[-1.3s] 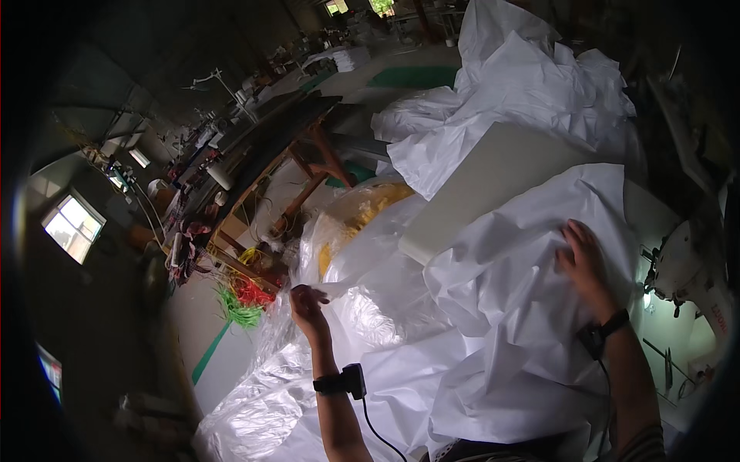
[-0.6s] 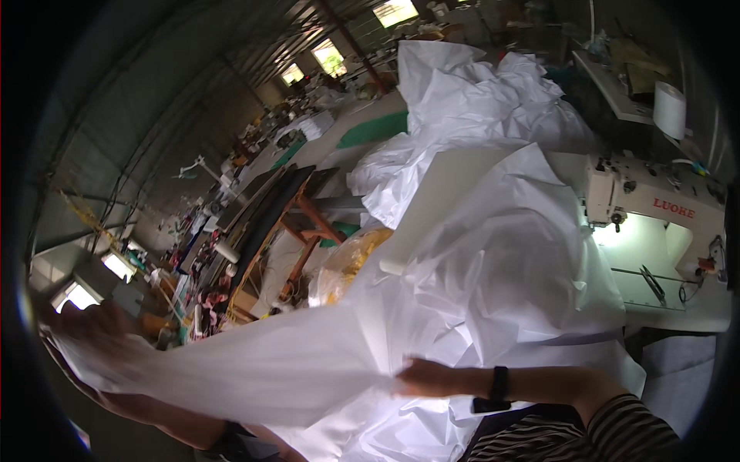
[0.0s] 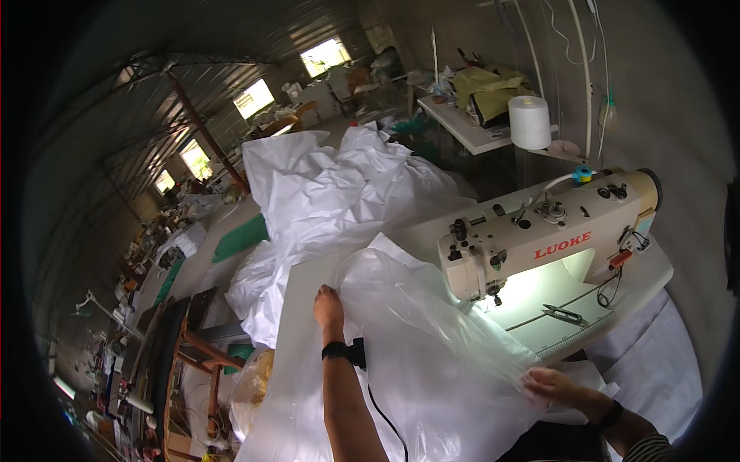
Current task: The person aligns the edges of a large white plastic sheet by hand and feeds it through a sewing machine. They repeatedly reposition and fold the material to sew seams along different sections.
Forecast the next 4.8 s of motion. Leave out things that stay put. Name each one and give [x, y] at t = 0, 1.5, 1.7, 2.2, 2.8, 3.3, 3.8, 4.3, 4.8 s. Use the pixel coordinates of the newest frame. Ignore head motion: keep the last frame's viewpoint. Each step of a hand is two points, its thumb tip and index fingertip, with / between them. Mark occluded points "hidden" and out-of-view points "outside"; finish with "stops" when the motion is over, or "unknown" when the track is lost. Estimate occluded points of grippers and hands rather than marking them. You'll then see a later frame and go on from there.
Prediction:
large white plastic sheet with translucent liner: [410, 364] [470, 411] [470, 414] [463, 415] [455, 423] [450, 428] [462, 427] [458, 421] [433, 416]
left hand: [331, 289]/[329, 290] [434, 363]/[426, 346] [461, 374]/[461, 353] [435, 384]/[419, 361] [485, 359]/[480, 331] [491, 372]/[488, 342] [502, 334]/[510, 317] [508, 362]/[503, 340] [487, 357]/[482, 326]
right hand: [526, 389]/[520, 391] [527, 326]/[525, 320] [520, 326]/[518, 317] [530, 391]/[540, 363] [516, 385]/[521, 363] [527, 420]/[534, 418] [531, 397]/[533, 382] [531, 404]/[525, 378] [503, 393]/[496, 367]

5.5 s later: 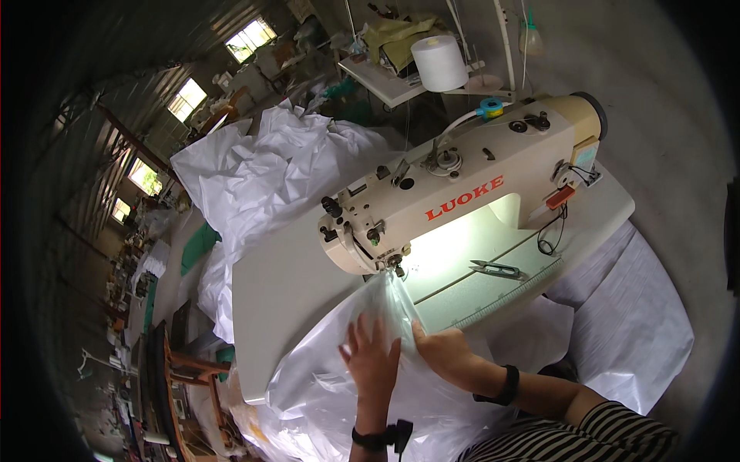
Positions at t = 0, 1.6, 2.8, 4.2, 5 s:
large white plastic sheet with translucent liner: [364, 375] [354, 370] [344, 363] [341, 372] [344, 374]
left hand: [398, 342]/[377, 319] [287, 429]/[273, 430] [279, 379]/[260, 373] [447, 418]/[443, 414] [476, 418]/[472, 418]
right hand: [428, 342]/[416, 320] [457, 399]/[448, 372] [477, 404]/[480, 387] [466, 413]/[462, 400] [463, 397]/[462, 368]

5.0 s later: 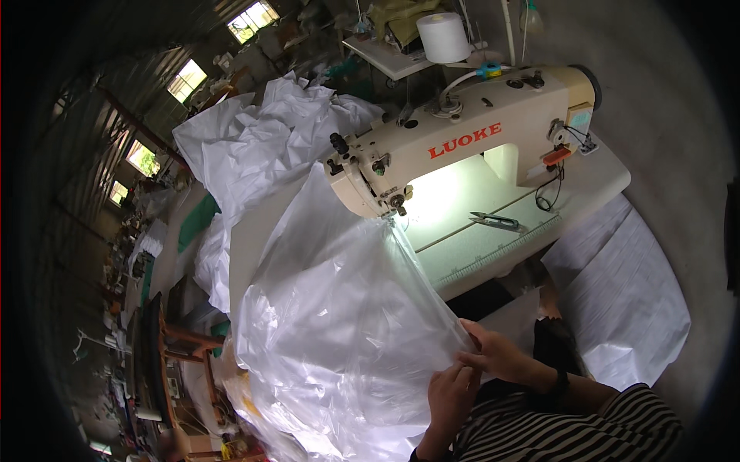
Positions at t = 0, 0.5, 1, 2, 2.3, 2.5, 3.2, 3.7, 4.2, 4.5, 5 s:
large white plastic sheet with translucent liner: [341, 323] [340, 301] [332, 289] [327, 309] [327, 306] [324, 306] [350, 312] [343, 311] [334, 310] [317, 312] [323, 306]
left hand: [476, 378]/[472, 378] [333, 305]/[313, 289] [312, 254]/[298, 241] [347, 368]/[332, 359] [344, 348]/[353, 354] [368, 364]/[383, 369] [300, 366]/[285, 353] [395, 420]/[413, 419] [297, 407]/[305, 394] [238, 395]/[239, 382] [273, 411]/[287, 406]
right hand: [463, 354]/[461, 323] [446, 338]/[436, 306] [419, 286]/[418, 265] [485, 360]/[479, 359] [488, 355]/[481, 351] [494, 331]/[484, 310] [537, 386]/[540, 375] [479, 324]/[476, 293] [468, 331]/[451, 303] [440, 304]/[426, 276] [446, 318]/[449, 294]

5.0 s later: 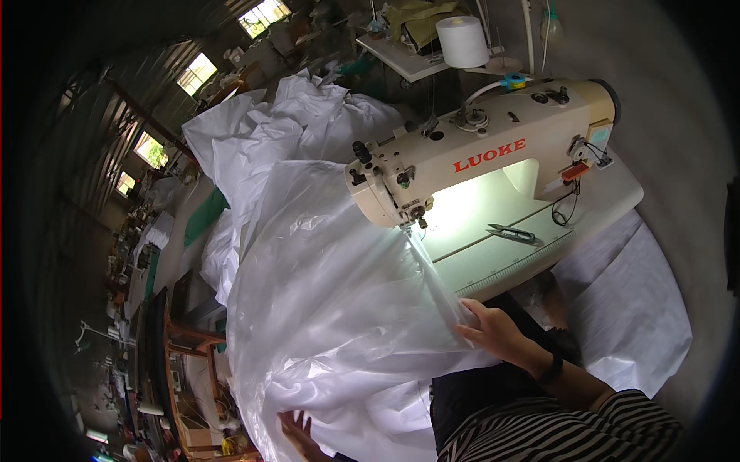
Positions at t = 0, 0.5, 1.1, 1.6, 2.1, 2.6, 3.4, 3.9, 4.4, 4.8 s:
large white plastic sheet with translucent liner: [335, 312] [346, 313] [346, 310] [327, 311] [329, 309] [325, 308] [330, 301] [328, 311] [318, 304] [313, 277]
left hand: [280, 413]/[294, 408] [429, 346]/[421, 339] [447, 396]/[448, 387] [233, 379]/[235, 366] [301, 392]/[308, 404] [332, 286]/[335, 277] [433, 353]/[436, 348] [491, 406]/[501, 392] [348, 318]/[329, 308] [331, 267]/[322, 270]
right hand: [459, 329]/[463, 305] [487, 363]/[482, 355] [481, 328]/[477, 302] [449, 312]/[438, 286] [448, 315]/[446, 287] [458, 320]/[456, 294] [465, 320]/[462, 297] [460, 324]/[462, 293] [456, 327]/[447, 301] [432, 274]/[428, 262]

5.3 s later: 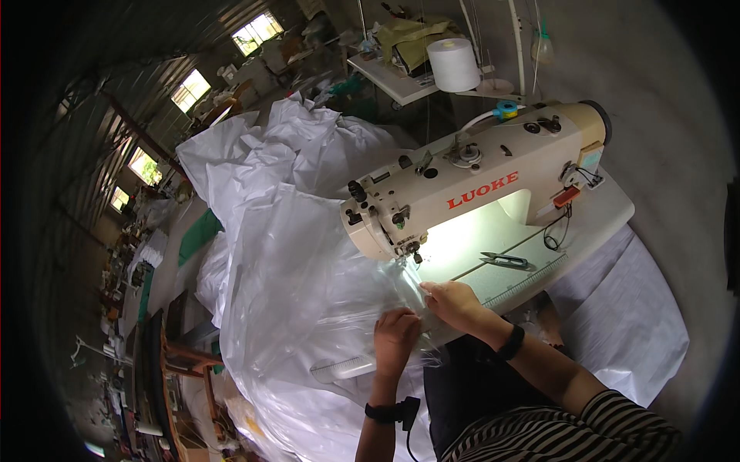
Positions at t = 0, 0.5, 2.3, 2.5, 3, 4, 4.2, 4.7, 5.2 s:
large white plastic sheet with translucent liner: [301, 318] [301, 319] [303, 316] [299, 314] [299, 315] [294, 314] [290, 294] [291, 317] [286, 329]
thread snips: [505, 261] [505, 261] [505, 261] [505, 261] [505, 261] [498, 259] [494, 259] [459, 279] [405, 285]
left hand: [417, 325]/[413, 312] [400, 276]/[397, 277] [426, 306]/[426, 295] [426, 311]/[426, 300] [407, 307]/[410, 296] [384, 273]/[383, 267] [379, 271]/[374, 265] [359, 284]/[355, 279] [350, 333]/[350, 333]
right hand: [428, 296]/[426, 291] [423, 294]/[432, 290] [433, 294]/[436, 295] [433, 295]/[437, 297] [432, 309]/[429, 304] [481, 275]/[479, 262] [499, 261]/[500, 256] [460, 289]/[461, 275] [412, 291]/[412, 283]

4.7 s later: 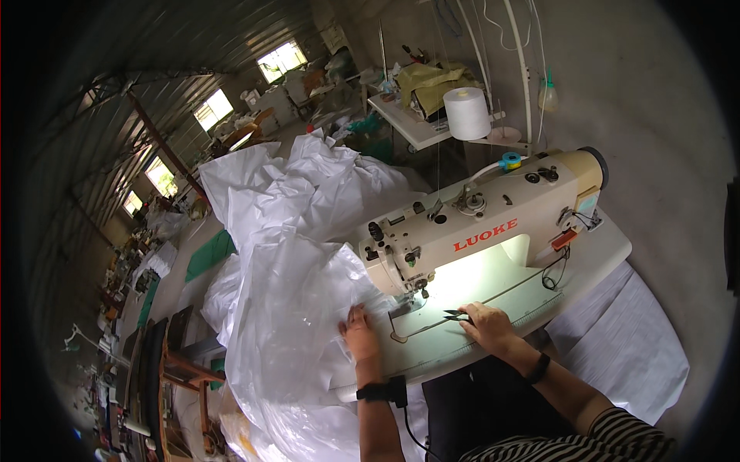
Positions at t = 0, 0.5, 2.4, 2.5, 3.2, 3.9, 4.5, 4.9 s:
large white plastic sheet with translucent liner: [301, 341] [295, 351] [275, 385] [307, 361] [285, 378] [279, 373] [290, 362] [281, 353]
thread snips: [461, 315] [412, 319] [465, 313] stops
left hand: [368, 317]/[365, 312] [356, 360]/[356, 361] [321, 444]/[294, 436] [334, 432]/[314, 423] [341, 443]/[315, 430] [376, 438]/[372, 445] [406, 387]/[385, 380] [254, 457]/[258, 457]
right hand: [462, 325]/[464, 312] [417, 326]/[418, 318] [289, 71]/[294, 70] [276, 83]/[283, 83] [261, 108]/[264, 103] [277, 112]/[284, 110] [268, 109]/[276, 105] [260, 153]/[265, 145]

